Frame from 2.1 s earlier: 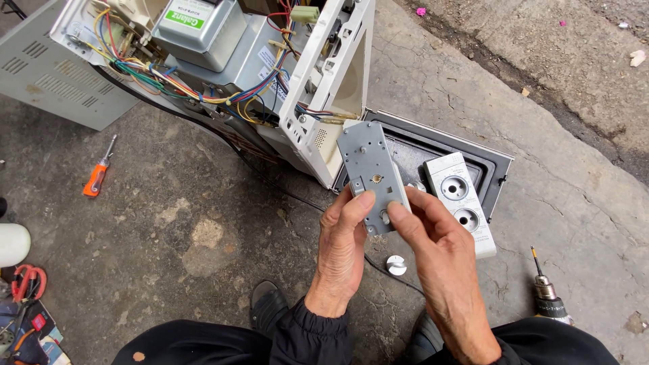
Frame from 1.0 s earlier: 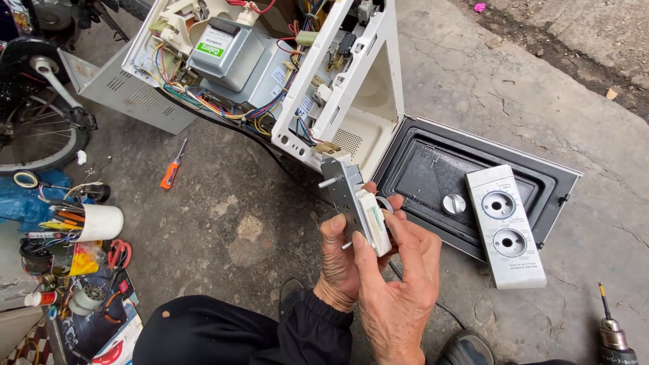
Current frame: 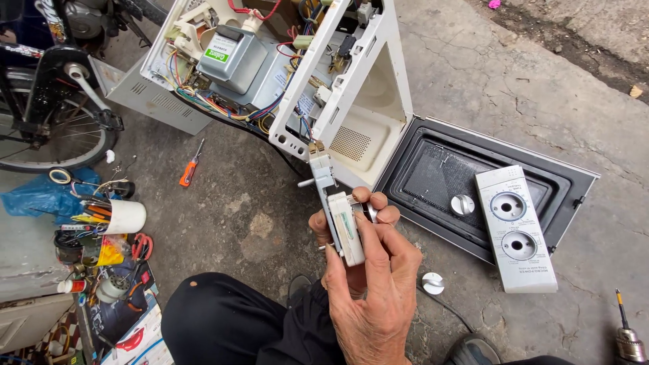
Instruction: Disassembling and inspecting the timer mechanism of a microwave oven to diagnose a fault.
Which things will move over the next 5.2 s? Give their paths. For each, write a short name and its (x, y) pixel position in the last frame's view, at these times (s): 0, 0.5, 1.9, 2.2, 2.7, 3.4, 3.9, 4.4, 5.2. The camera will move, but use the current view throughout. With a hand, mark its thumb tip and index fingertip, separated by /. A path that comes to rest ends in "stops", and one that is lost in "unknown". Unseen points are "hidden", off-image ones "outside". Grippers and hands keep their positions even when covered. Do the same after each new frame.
grey metal mounting plate: (326, 198) (334, 203) (356, 188) (365, 185) (372, 182) (375, 181) (365, 172) (358, 174) (361, 176)
white timer mechanism with bell: (347, 227) (357, 225) (351, 211) (364, 207) (368, 200) (368, 199) (364, 197) (358, 199) (361, 202)
left hand: (333, 215)/(361, 198) (335, 208)/(363, 196) (344, 203)/(371, 184) (350, 198)/(374, 174) (353, 198)/(373, 172) (353, 190)/(373, 171) (355, 185)/(379, 172) (353, 183)/(369, 180) (355, 189)/(373, 179)
right hand: (336, 247)/(364, 218) (344, 252)/(370, 219) (377, 187)/(365, 190) (370, 201)/(374, 192) (379, 200)/(380, 188) (381, 196)/(381, 185) (365, 233)/(374, 180) (370, 221)/(356, 177) (372, 233)/(365, 183)

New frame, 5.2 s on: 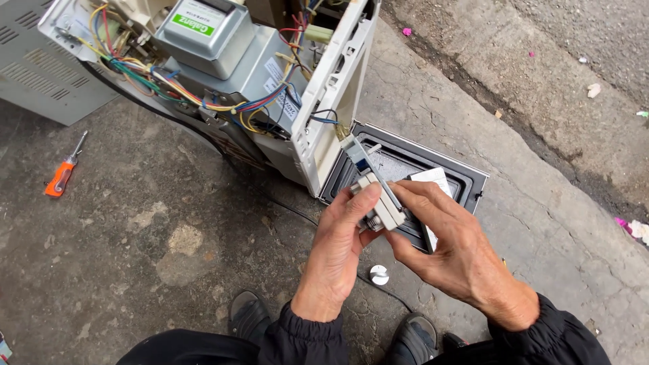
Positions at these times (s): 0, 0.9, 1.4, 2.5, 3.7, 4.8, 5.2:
grey metal mounting plate: (375, 176) (374, 172) (368, 157) (357, 158) (371, 170) (384, 173) (386, 175)
white timer mechanism with bell: (377, 204) (373, 197) (376, 196) (370, 196) (366, 193) (375, 203) (371, 207)
left hand: (374, 190)/(378, 180) (370, 184)/(365, 179) (336, 178)/(361, 168) (336, 189)/(356, 168) (360, 186)/(365, 163) (366, 194)/(376, 170) (358, 196)/(383, 177)
right hand: (392, 235)/(387, 184) (392, 226)/(394, 190) (399, 223)/(396, 184) (408, 198)/(382, 178) (386, 194)/(380, 183) (394, 213)/(398, 176) (383, 222)/(409, 186)

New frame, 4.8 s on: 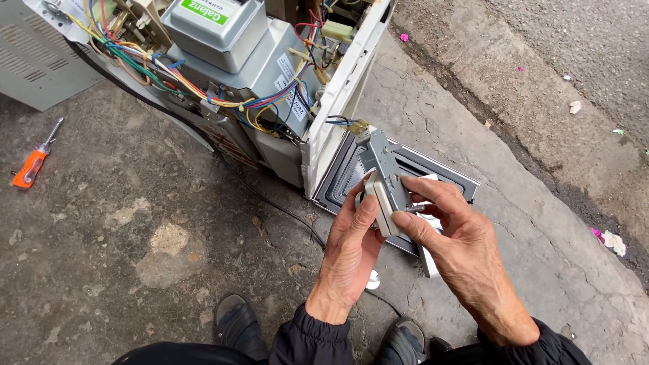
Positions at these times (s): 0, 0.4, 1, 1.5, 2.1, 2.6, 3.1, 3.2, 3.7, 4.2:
grey metal mounting plate: (388, 177) (394, 181) (393, 187) (396, 187) (404, 190) (460, 186) (479, 164) (477, 164) (453, 190) (406, 196)
white timer mechanism with bell: (378, 208) (374, 212) (366, 207) (369, 209) (375, 208) (436, 223) (430, 182) (429, 184) (425, 221) (385, 220)
left hand: (370, 199)/(378, 174) (361, 200)/(385, 182) (359, 205)/(376, 181) (363, 202)/(399, 175) (400, 214)/(398, 197) (425, 185)/(426, 174) (423, 148)/(442, 161) (426, 152)/(442, 165) (419, 187)/(421, 168) (407, 201)/(394, 183)
right hand: (399, 219)/(402, 181) (387, 228)/(414, 192) (384, 235)/(417, 205) (381, 234)/(422, 201) (395, 242)/(421, 197) (522, 153)/(482, 136) (516, 177)/(481, 154) (512, 178)/(479, 156) (493, 170)/(462, 153) (432, 176)/(393, 173)

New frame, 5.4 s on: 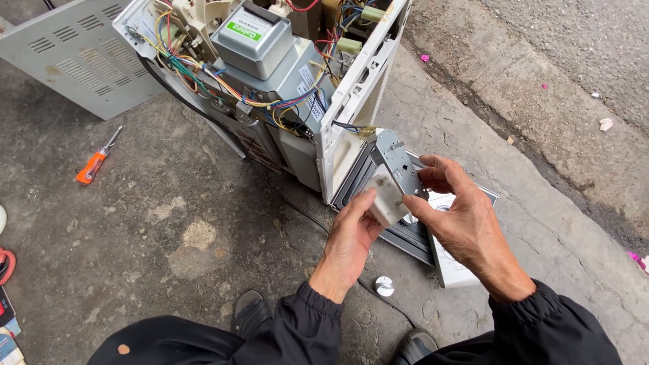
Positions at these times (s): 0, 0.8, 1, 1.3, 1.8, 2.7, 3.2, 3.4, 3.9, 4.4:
grey metal mounting plate: (403, 166) (358, 166) (346, 165) stops
white timer mechanism with bell: (385, 200) (342, 223) stops
left hand: (372, 191)/(380, 184) (321, 215)/(364, 220) (316, 212)/(358, 219) (313, 210)/(343, 210) (325, 216)/(343, 206) (330, 217)/(354, 202) (331, 217)/(361, 203) (333, 214)/(363, 199) stops
right hand: (404, 201)/(420, 159) (353, 188)/(363, 139) (347, 181)/(348, 158) (363, 176)/(361, 171) (379, 194)/(374, 206) (357, 238)/(358, 226) (355, 242)/(349, 226) (353, 244)/(348, 229) (354, 246)/(349, 231) (351, 249)/(349, 236)

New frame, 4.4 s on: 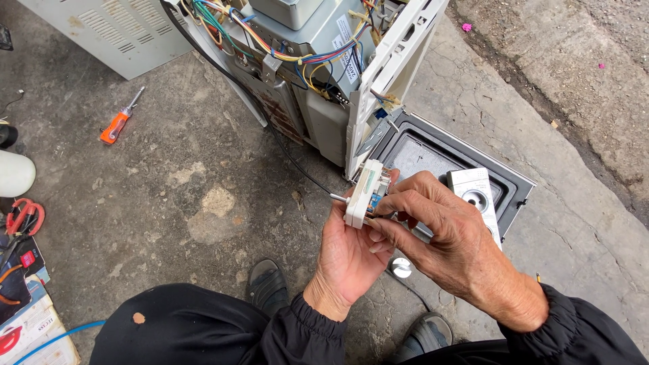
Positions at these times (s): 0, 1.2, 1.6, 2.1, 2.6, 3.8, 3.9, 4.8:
white timer mechanism with bell: (366, 195) (367, 197) (368, 195) (379, 187) (373, 188) (372, 192) (371, 192) (378, 212)
left hand: (356, 192)/(393, 175) (356, 196)/(394, 176) (354, 192)/(388, 178) (377, 204)/(356, 163) (378, 210)/(352, 167) (374, 206)/(362, 175) (374, 205)/(361, 175) (381, 219)/(357, 194)
right hand: (377, 227)/(376, 213) (379, 230)/(379, 213) (383, 223)/(385, 212) (419, 199)/(413, 241) (402, 208)/(394, 246) (387, 219)/(398, 225) (385, 218)/(399, 225) (405, 276)/(401, 264)

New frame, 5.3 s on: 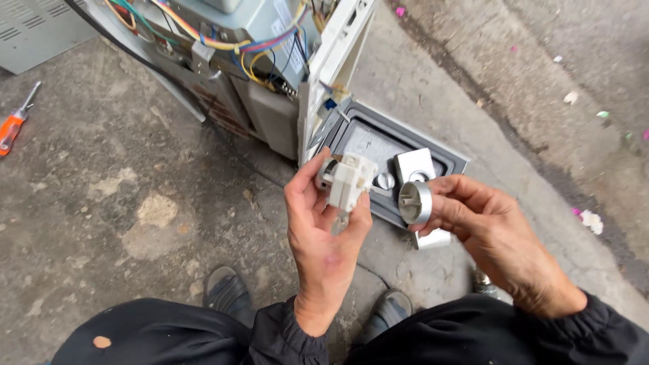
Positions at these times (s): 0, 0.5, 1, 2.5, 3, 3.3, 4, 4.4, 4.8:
white timer mechanism with bell: (348, 182) (355, 176) (349, 172) (330, 169) (317, 198) (350, 194) (373, 180) (367, 182) (371, 188)
round silver knob: (414, 203) (412, 185) (405, 186) (373, 184) (337, 206) (381, 207) (405, 195) (396, 208) (395, 215)
left hand: (367, 201)/(323, 162) (370, 192)/(321, 152) (366, 189)/(318, 146) (353, 196)/(301, 159) (327, 208)/(316, 188) (364, 212)/(331, 176) (383, 203)/(350, 147) (365, 214)/(376, 158) (369, 224)/(370, 169)
right hand: (432, 201)/(419, 199) (425, 185)/(412, 180) (419, 190)/(411, 180) (429, 220)/(418, 215) (367, 260)/(375, 276) (402, 208)/(392, 228) (403, 206)/(405, 227) (411, 216)/(411, 238) (402, 223)/(395, 239)

